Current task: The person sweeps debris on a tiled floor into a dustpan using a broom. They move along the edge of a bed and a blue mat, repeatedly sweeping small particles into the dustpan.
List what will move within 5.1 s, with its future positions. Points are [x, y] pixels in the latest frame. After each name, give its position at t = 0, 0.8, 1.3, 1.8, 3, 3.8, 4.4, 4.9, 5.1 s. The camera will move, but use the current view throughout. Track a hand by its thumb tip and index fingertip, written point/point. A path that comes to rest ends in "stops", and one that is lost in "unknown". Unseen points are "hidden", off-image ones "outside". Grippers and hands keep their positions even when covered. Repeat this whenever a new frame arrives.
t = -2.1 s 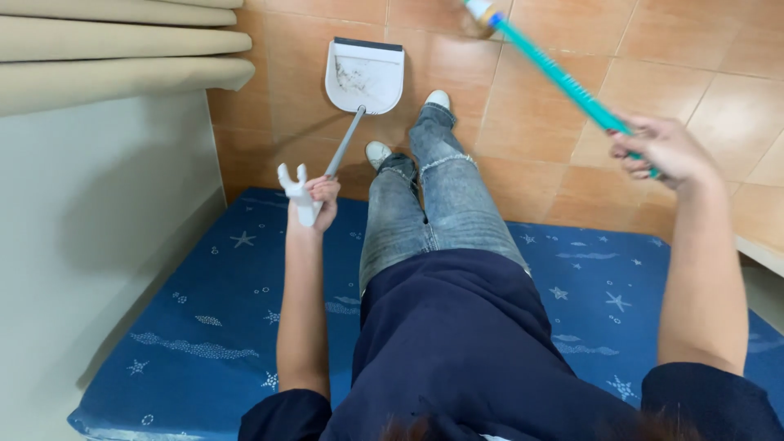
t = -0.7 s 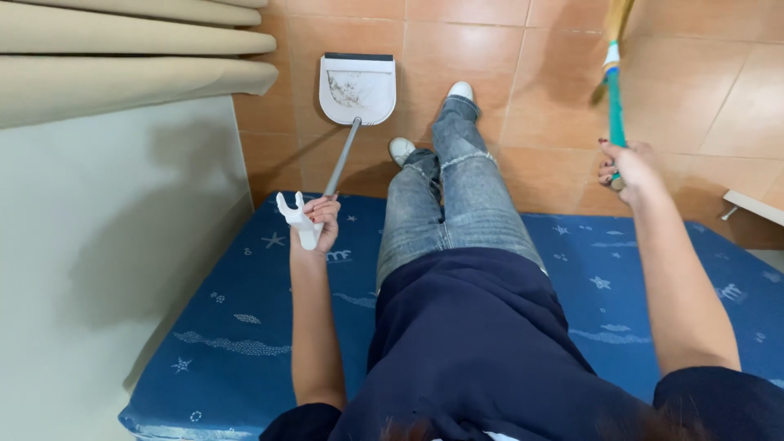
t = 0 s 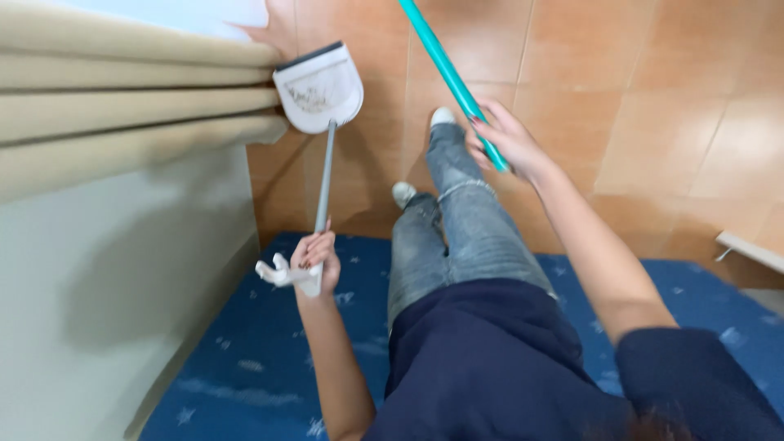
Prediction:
white long-handled dustpan: [321, 93] [348, 1] [340, 9] [326, 102] [435, 150] [448, 171] [458, 103] [475, 99] [478, 102]
straw broom with green handle: [423, 31] outside outside [411, 94] [433, 227] [612, 157] [419, 196] [480, 175] [558, 187]
left hand: [314, 233]/[323, 221] [358, 160]/[369, 142] [354, 191]/[366, 169] [335, 274]/[347, 249] [415, 308]/[429, 279] [435, 311]/[443, 287] [374, 232]/[396, 216] [364, 204]/[388, 197] [369, 186]/[385, 183]
right hand: [475, 124]/[467, 103] outside [525, 52]/[518, 47] [483, 192]/[479, 174] [511, 287]/[500, 273] [624, 223]/[621, 226] [457, 261]/[452, 251] [493, 236]/[490, 234] [540, 249]/[536, 247]

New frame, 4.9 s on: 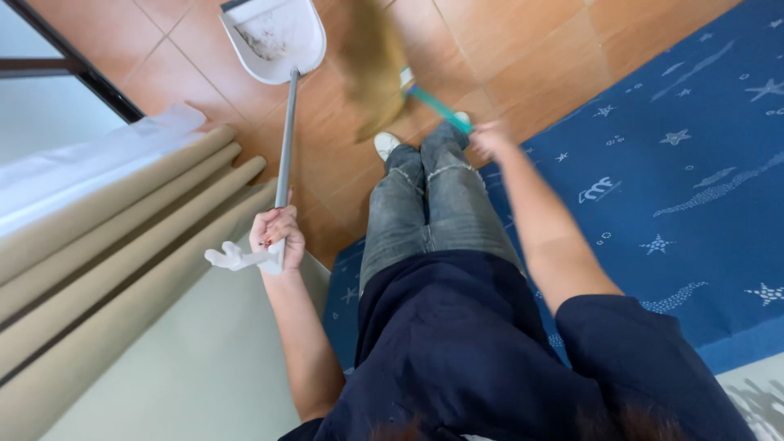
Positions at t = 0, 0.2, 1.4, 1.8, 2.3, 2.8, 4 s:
white long-handled dustpan: [278, 40] [303, 37] [351, 80] [323, 118] [325, 161] [328, 145] [302, 122]
straw broom with green handle: [415, 91] [491, 36] [536, 10] [404, 10] [247, 124] outside outside
left hand: [271, 212]/[287, 189] [277, 191]/[291, 177] [316, 215]/[333, 206] [333, 232]/[339, 225] [370, 279]/[369, 267] [360, 276]/[362, 263] [339, 235]/[345, 222]
right hand: [473, 136]/[469, 136] [522, 113]/[518, 113] [498, 107]/[503, 106] [460, 153]/[458, 128] [338, 159]/[332, 156] [482, 42]/[478, 39] [571, 51]/[567, 45]

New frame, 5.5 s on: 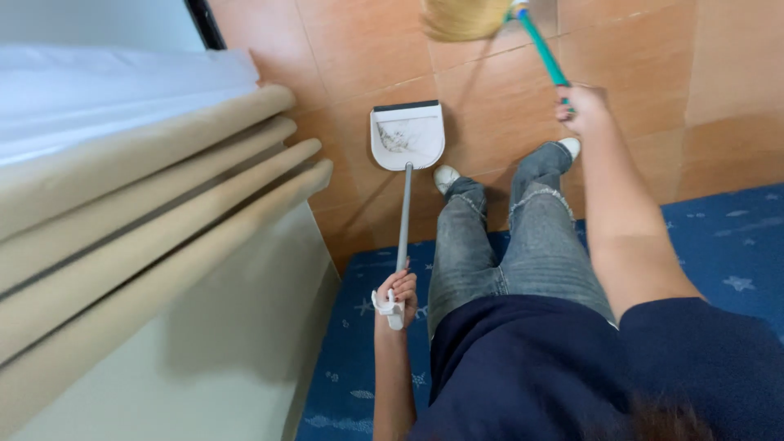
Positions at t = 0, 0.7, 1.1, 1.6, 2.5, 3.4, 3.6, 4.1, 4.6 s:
white long-handled dustpan: [408, 140] [402, 130] [418, 131] [473, 96] [452, 111] [470, 105] [474, 103] [514, 84] [555, 93]
straw broom with green handle: [524, 18] [417, 72] [511, 9] [674, 53] [649, 92] [538, 179] [585, 127] [717, 175] [633, 145]
left hand: [400, 271]/[403, 266] [369, 257]/[379, 249] [387, 274]/[400, 258] [403, 235]/[424, 224] [369, 209]/[391, 204] [383, 156]/[398, 158] [385, 151]/[401, 152] [422, 111]/[427, 122] [453, 132]/[457, 144]
right hand: [556, 91]/[559, 88] [470, 171]/[464, 155] [534, 82]/[531, 80] [631, 144]/[631, 142] [609, 184]/[607, 181] [514, 220]/[514, 226] [551, 179]/[550, 181] [656, 272]/[660, 264] [587, 173]/[589, 173]

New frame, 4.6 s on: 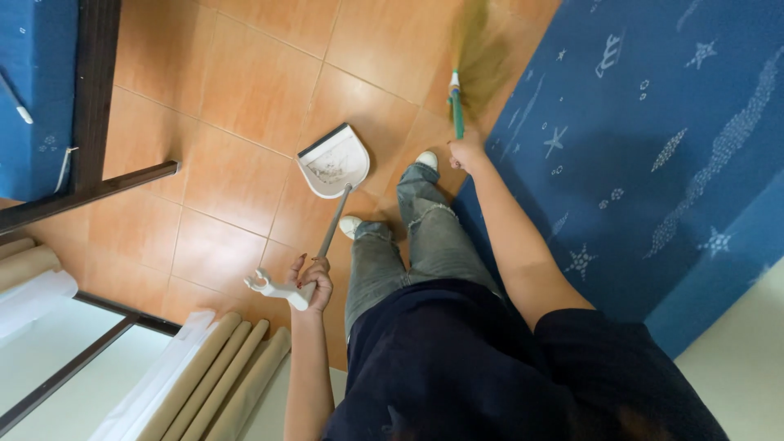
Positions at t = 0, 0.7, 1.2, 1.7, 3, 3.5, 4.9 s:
white long-handled dustpan: [336, 165] [353, 121] [345, 122] [353, 133] [399, 223] [392, 252] [384, 164]
straw broom with green handle: [456, 94] [546, 46] [432, 58] outside [410, 128] [417, 134] [303, 82]
left hand: [300, 257]/[310, 259] [308, 207]/[318, 210] [312, 201]/[321, 204] [339, 205]/[341, 206] [424, 285]/[423, 277] [425, 305]/[424, 297] [459, 221]/[459, 211]
right hand: [450, 142]/[453, 141] [540, 144]/[552, 128] [475, 135]/[476, 117] [606, 44]/[616, 10] [530, 153]/[505, 131] [485, 136]/[474, 126] [379, 65]/[374, 70]

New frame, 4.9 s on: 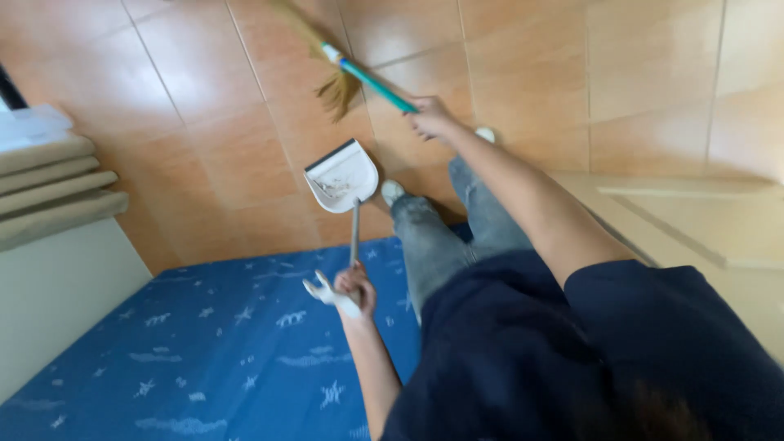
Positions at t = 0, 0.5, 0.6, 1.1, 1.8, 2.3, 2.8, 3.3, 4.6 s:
white long-handled dustpan: [343, 180] [371, 114] [382, 112] [432, 95] [448, 68] [427, 84] [398, 122] [388, 139] [348, 188]
straw broom with green handle: [347, 65] outside outside outside [546, 21] [517, 28] [587, 32] [434, 128] [447, 169]
left hand: [350, 270]/[356, 262] [363, 239]/[373, 229] [367, 231]/[378, 222] [396, 197]/[409, 194] [378, 159]/[395, 160] [372, 177]/[393, 174] [353, 206]/[380, 205] [345, 212]/[355, 212] [311, 250]/[321, 247]
right hand: [408, 116]/[402, 115] [534, 27]/[536, 20] [558, 42]/[558, 37] [783, 26]/outside [578, 102]/[581, 106] [662, 115]/[651, 98] [586, 117]/[596, 111] [510, 186]/[504, 184] [549, 248]/[545, 238]

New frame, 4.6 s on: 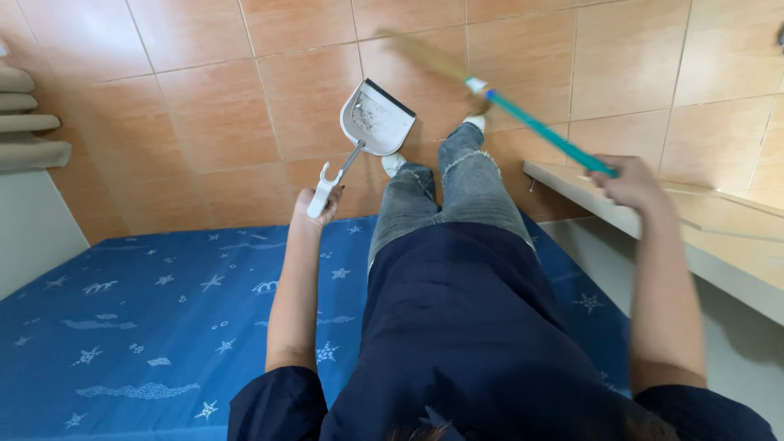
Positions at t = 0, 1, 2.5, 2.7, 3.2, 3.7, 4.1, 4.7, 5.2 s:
white long-handled dustpan: [375, 121] [353, 133] [330, 171] [324, 176] [310, 180] [302, 181] [301, 182] [317, 173] [396, 113]
straw broom with green handle: [494, 97] [448, 141] [469, 123] [504, 95] [374, 142] [352, 93] [326, 91] [384, 121] [679, 94]
left hand: [326, 187]/[337, 183] [299, 196]/[306, 193] [285, 242]/[309, 241] [287, 250]/[311, 243] [286, 253]/[305, 242] [292, 257]/[309, 245] [298, 256]/[316, 243] [306, 246]/[326, 234] [362, 183]/[382, 182]
right hand: [593, 177]/[587, 170] [532, 206]/[531, 202] [565, 178]/[565, 180] [548, 143]/[558, 155] [428, 184]/[431, 177] [441, 124]/[443, 119] [380, 136]/[381, 131] [501, 145]/[496, 142] [715, 154]/[709, 164]

